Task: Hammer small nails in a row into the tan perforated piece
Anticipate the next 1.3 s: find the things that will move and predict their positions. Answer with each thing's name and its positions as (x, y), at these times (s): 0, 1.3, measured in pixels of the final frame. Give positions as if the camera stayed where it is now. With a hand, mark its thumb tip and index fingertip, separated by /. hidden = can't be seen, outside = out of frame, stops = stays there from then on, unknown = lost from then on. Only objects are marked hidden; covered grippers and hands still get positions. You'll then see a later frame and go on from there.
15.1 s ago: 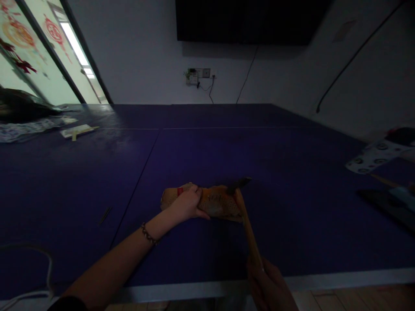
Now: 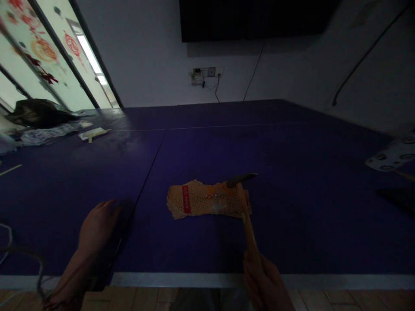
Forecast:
left hand: (121, 206)/(119, 202) (120, 214)/(128, 205)

